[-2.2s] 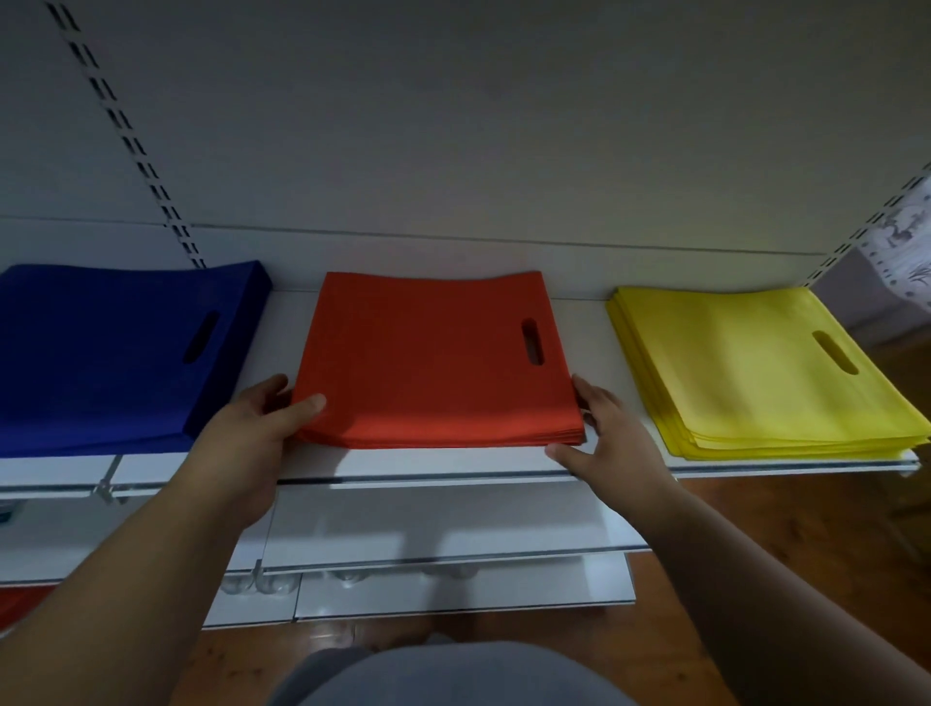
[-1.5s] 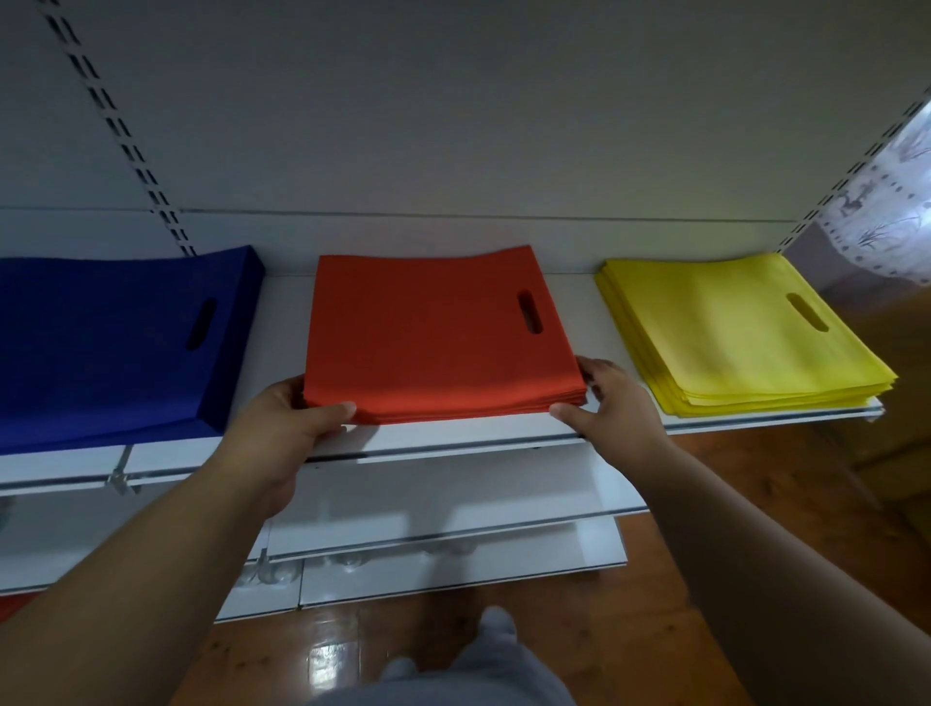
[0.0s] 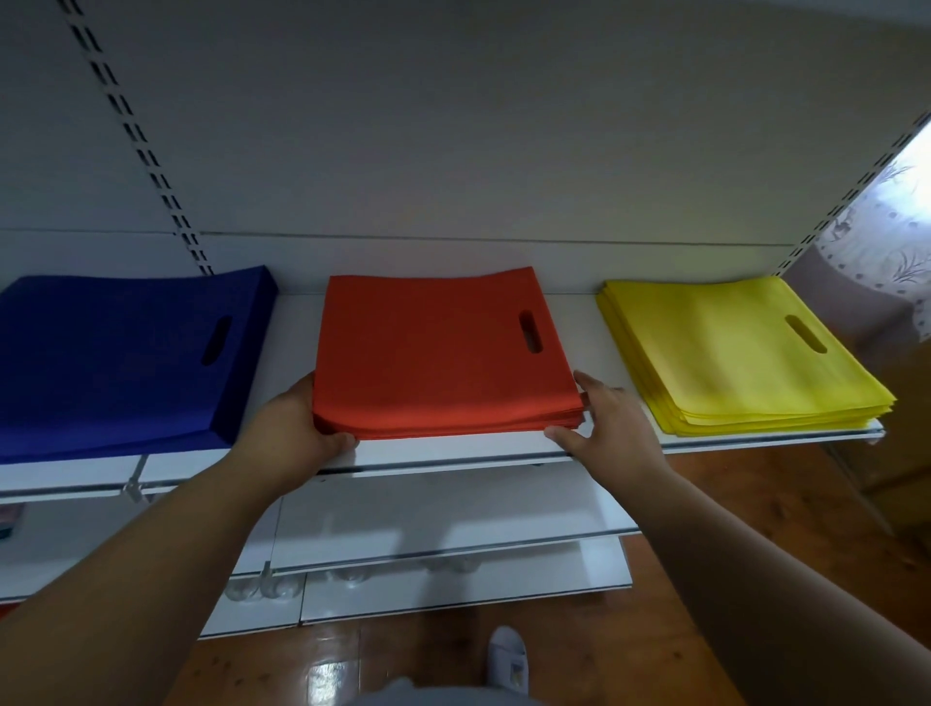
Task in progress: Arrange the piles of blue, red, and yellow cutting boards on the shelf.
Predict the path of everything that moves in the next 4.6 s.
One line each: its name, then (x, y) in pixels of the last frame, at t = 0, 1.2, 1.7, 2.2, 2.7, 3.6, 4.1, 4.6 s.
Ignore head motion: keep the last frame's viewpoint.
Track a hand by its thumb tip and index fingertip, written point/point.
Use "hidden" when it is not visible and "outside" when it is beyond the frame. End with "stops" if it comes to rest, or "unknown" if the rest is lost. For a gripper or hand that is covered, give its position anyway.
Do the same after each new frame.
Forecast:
left hand: (352, 432)/(348, 379) (355, 435)/(344, 396) (353, 436)/(346, 398) (353, 435)/(347, 402) (354, 433)/(347, 404) (342, 369)/(349, 379) (349, 383)/(358, 391) (355, 362)/(362, 363)
right hand: (545, 426)/(562, 382) (545, 425)/(563, 402) (561, 418)/(569, 388) (569, 387)/(567, 415) (547, 357)/(550, 382) (512, 437)/(542, 385) (525, 424)/(558, 366) (461, 397)/(431, 430)

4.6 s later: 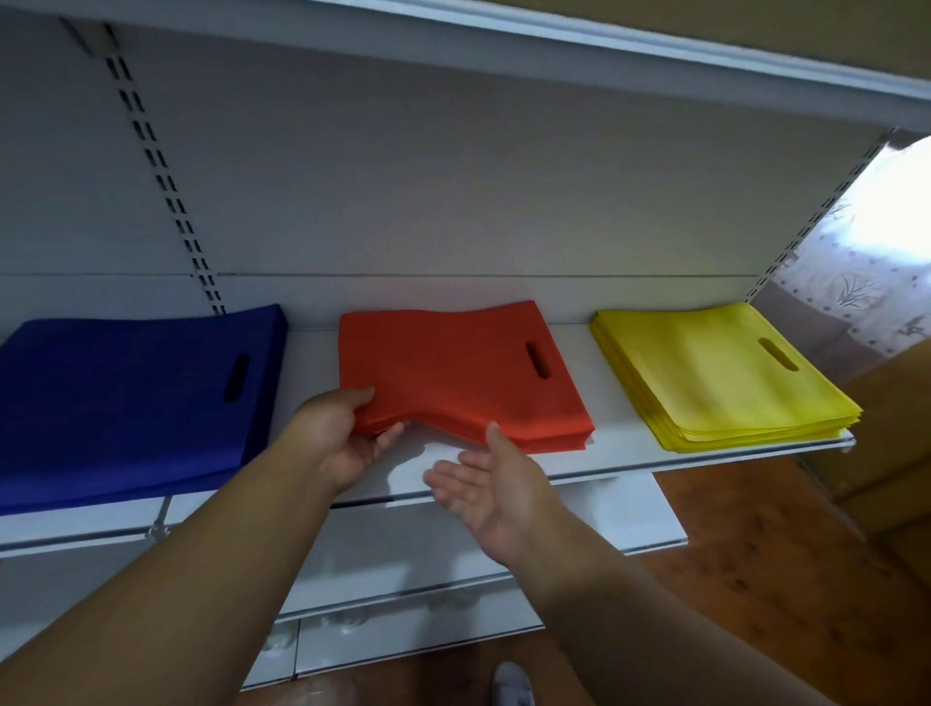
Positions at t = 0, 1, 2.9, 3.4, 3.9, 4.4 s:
left hand: (380, 393)/(387, 394) (370, 398)/(365, 397) (335, 319)/(345, 330) (345, 365)/(339, 359) (335, 371)/(335, 368) (386, 469)/(356, 389)
right hand: (482, 423)/(453, 457) (551, 381)/(541, 388) (546, 302)/(516, 328) (585, 345)/(541, 356) (564, 358)/(549, 353) (551, 442)/(552, 386)

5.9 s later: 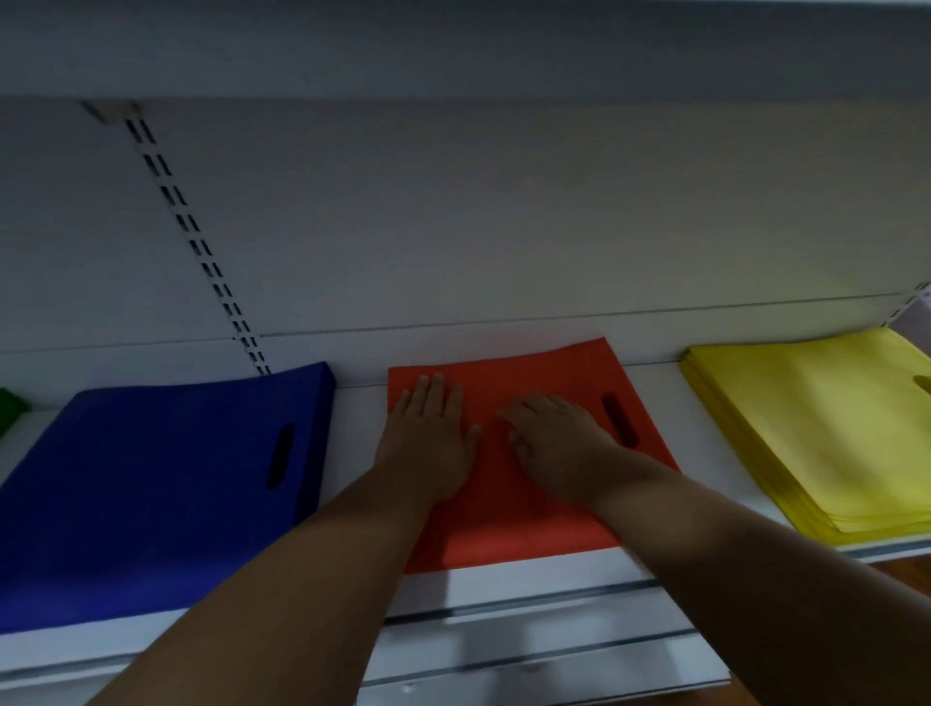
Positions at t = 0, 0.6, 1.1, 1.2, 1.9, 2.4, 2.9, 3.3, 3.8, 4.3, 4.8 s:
left hand: (475, 419)/(454, 376) (452, 405)/(433, 365) (450, 402)/(431, 365) (451, 405)/(432, 364) (454, 405)/(435, 365) (453, 405)/(434, 364) (483, 439)/(476, 412) (489, 483)/(473, 421) (475, 480)/(470, 421) stops
right hand: (509, 428)/(496, 402) (490, 398)/(482, 366) (459, 401)/(455, 364) (474, 400)/(470, 362) (521, 398)/(583, 344) (532, 399)/(566, 346) (510, 455)/(520, 403) (510, 449)/(522, 399) (558, 447)/(573, 398) (580, 443)/(604, 389) (583, 442)/(602, 389)

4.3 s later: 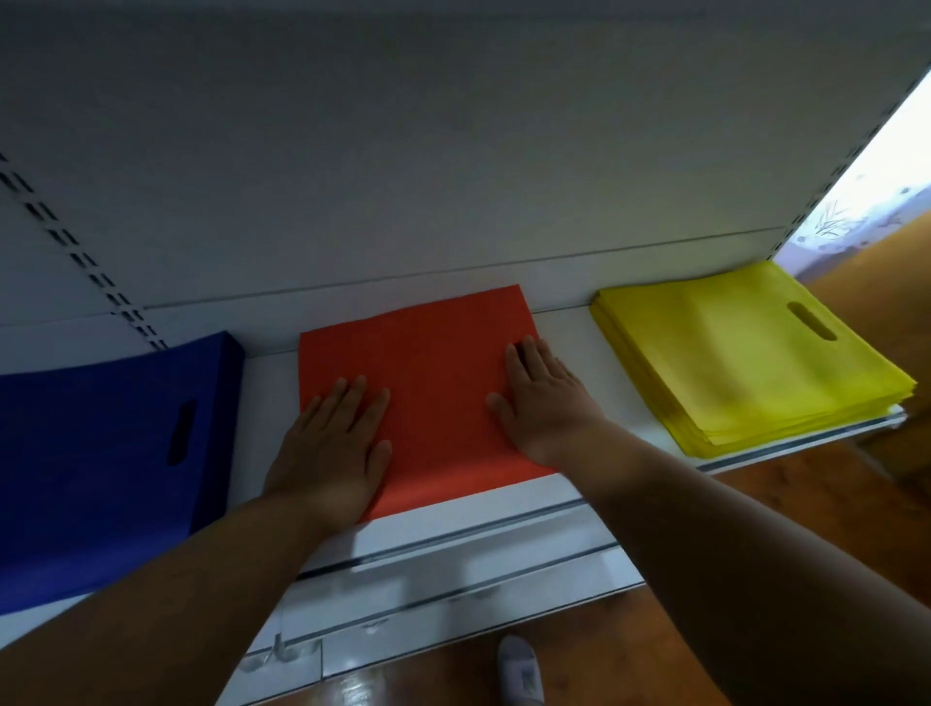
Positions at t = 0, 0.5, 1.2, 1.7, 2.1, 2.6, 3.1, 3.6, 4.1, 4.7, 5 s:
stack of yellow bags with cut-out handles: (739, 354) (739, 354) (739, 354) (721, 352) (714, 352) (664, 348) (664, 360) (672, 358) (663, 354) stops
left hand: (388, 437)/(381, 384) (388, 435)/(381, 380) (570, 450)/(563, 432) (715, 407)/(682, 401) (692, 391)/(669, 393) (649, 376)/(657, 374) (660, 378)/(635, 374) (720, 411)/(640, 370) (703, 433)/(628, 362) (724, 441)/(675, 361) (707, 428)/(675, 366)
right hand: (491, 391)/(514, 338) (493, 390)/(511, 337) (671, 393)/(665, 366) (725, 445)/(705, 396) (732, 448)/(714, 401) (800, 402)/(814, 338) (872, 338)/(812, 341) (858, 412)/(820, 328) (838, 403)/(834, 324) (833, 407)/(840, 321) (827, 407)/(833, 327)

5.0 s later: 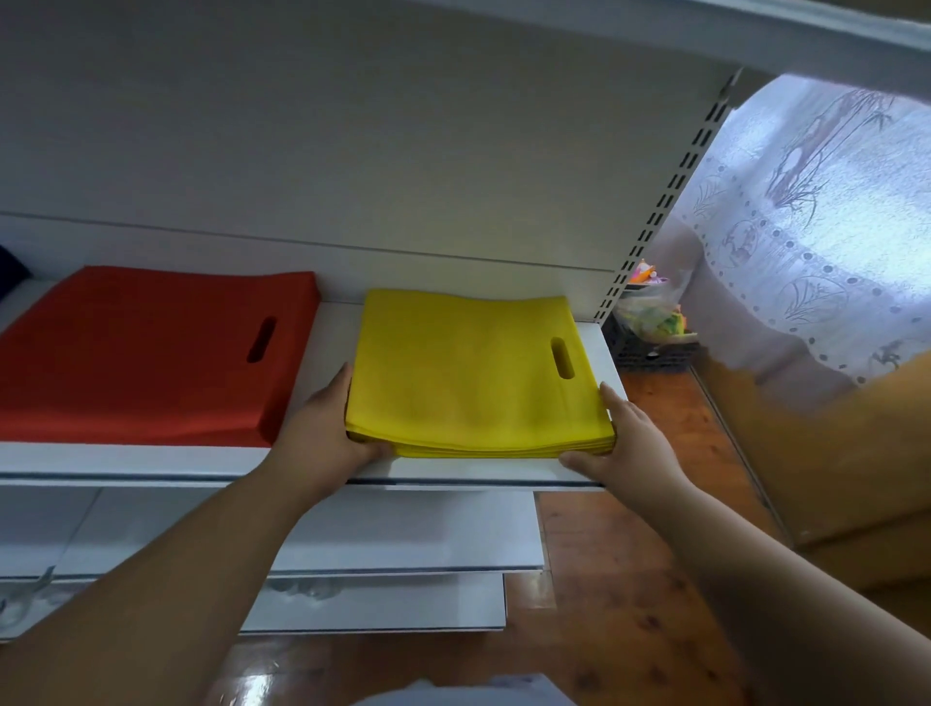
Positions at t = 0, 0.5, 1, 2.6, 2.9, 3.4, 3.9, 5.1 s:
left hand: (397, 442)/(384, 371) (370, 328)/(362, 326) (380, 312)/(368, 315) (383, 295)/(401, 311) (371, 323)/(392, 337) (359, 322)/(361, 328) (362, 381)/(340, 378) (393, 376)/(397, 380)
right hand: (560, 458)/(605, 379) (572, 360)/(564, 373) (600, 329)/(566, 350) (599, 285)/(567, 298) (602, 328)/(571, 340) (616, 343)/(580, 354) (559, 457)/(593, 377) (474, 400)/(444, 429)

